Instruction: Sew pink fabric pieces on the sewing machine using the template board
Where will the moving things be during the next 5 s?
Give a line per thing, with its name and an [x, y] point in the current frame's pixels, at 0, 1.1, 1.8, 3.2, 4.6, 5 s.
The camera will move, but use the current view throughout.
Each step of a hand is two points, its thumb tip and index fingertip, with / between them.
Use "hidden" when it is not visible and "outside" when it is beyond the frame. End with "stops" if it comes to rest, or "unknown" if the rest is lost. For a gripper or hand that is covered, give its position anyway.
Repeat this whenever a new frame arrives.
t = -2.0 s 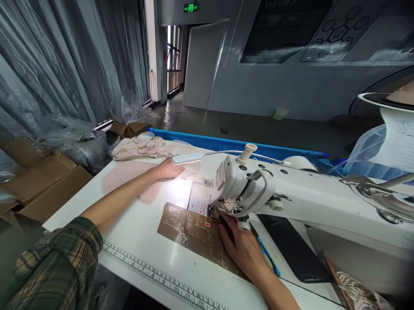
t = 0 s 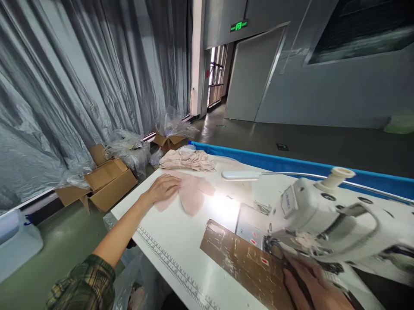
sheer pink fabric piece: [166, 195] [250, 262] [239, 263] [242, 260] [250, 249] [251, 249]
left hand: [178, 186]/[180, 188] [225, 227]/[236, 219] [236, 261]/[235, 241] [240, 254]/[234, 232] [256, 254]/[254, 246] [257, 257]/[259, 247]
right hand: [287, 271]/[277, 252] [292, 279]/[296, 288] [267, 281]/[251, 265] [282, 309]/[255, 284] [277, 289]/[259, 265] [278, 291]/[259, 267]

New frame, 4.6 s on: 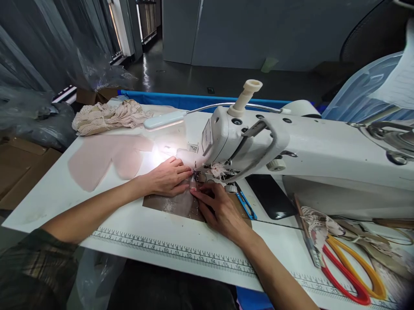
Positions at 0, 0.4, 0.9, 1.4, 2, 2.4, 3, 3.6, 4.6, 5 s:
sheer pink fabric piece: [184, 183] [184, 183] [183, 182] [185, 181] [185, 179] [185, 172] [184, 190] stops
left hand: [188, 184]/[188, 178] [188, 186]/[191, 177] [189, 187]/[188, 179] [191, 187]/[186, 179] [191, 179]/[184, 173] [189, 177]/[184, 168] [184, 206]/[181, 205] [185, 209]/[186, 203] [186, 200]/[189, 201] [185, 205]/[184, 207]
right hand: [200, 201]/[190, 192] [201, 202]/[190, 193] [201, 202]/[190, 193] [201, 201]/[190, 193] [202, 195]/[193, 184] [209, 190]/[201, 180] [210, 190]/[202, 190] [192, 207]/[187, 210] [205, 192]/[194, 182] [204, 194]/[193, 183]

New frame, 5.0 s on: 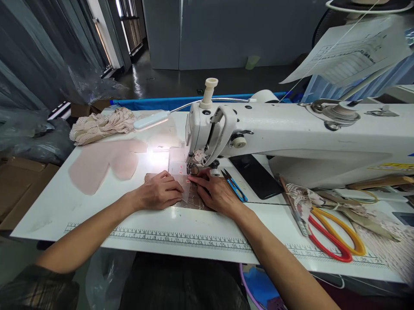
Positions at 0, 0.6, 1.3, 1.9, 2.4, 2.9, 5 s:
sheer pink fabric piece: [181, 185] [182, 179] [180, 172] [180, 167] [178, 160] [178, 156] [171, 142]
left hand: [181, 195]/[180, 198] [179, 203]/[175, 201] [180, 201]/[181, 192] [181, 196]/[185, 182] [182, 190]/[185, 176] [183, 185]/[183, 173] [173, 144]/[174, 144]

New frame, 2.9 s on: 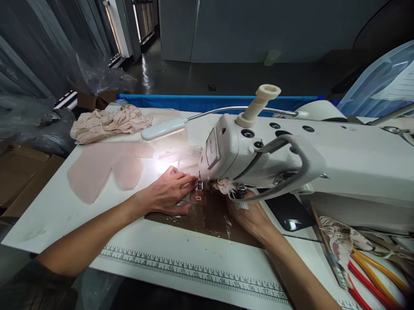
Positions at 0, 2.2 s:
sheer pink fabric piece: [188, 167] [181, 148]
left hand: [192, 204]/[192, 188] [182, 152]/[183, 151]

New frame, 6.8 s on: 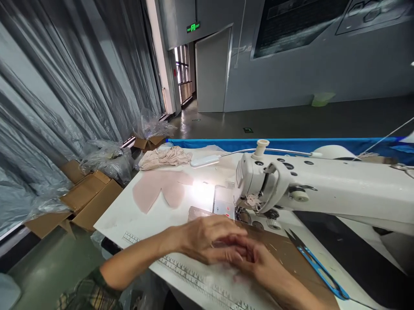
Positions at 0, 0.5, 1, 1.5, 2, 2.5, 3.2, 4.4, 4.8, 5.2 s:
sheer pink fabric piece: [223, 254] [232, 239] [234, 235] [230, 241] [232, 238] [225, 251] [216, 233] [215, 232] [222, 232] [225, 220]
left hand: [243, 270]/[250, 243] [217, 224]/[221, 217] [217, 206]/[209, 209] [219, 222]/[208, 221] [211, 221]/[212, 213] [213, 218]/[217, 224] [209, 225]/[203, 202] [209, 222]/[202, 204] [220, 223]/[218, 224] [232, 226]/[230, 219]
right hand: [220, 250]/[216, 245] [245, 234]/[250, 236] [252, 224]/[256, 234] [254, 266]/[254, 259] [259, 230]/[268, 238] [219, 226]/[219, 226] [239, 236]/[227, 226] [245, 261]/[227, 251] [245, 261]/[228, 251] [248, 251]/[231, 237]

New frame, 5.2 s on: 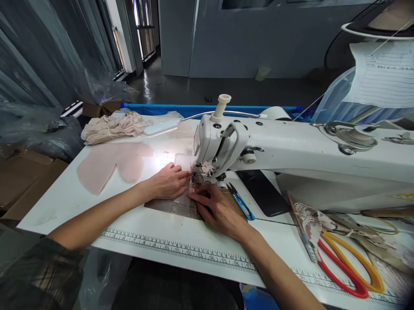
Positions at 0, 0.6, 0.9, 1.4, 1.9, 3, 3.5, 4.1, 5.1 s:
left hand: [188, 188]/[187, 181] [186, 190]/[190, 179] [187, 191]/[191, 178] [187, 191]/[190, 178] [188, 191]/[189, 178] [191, 191]/[188, 182] [186, 178]/[185, 169] [185, 200]/[186, 201] [183, 207]/[183, 203]
right hand: [199, 204]/[187, 197] [199, 202]/[188, 193] [200, 202]/[188, 194] [200, 201]/[189, 193] [199, 201]/[188, 194] [198, 198]/[189, 189] [209, 188]/[201, 180] [208, 185]/[200, 185] [200, 197]/[191, 190]

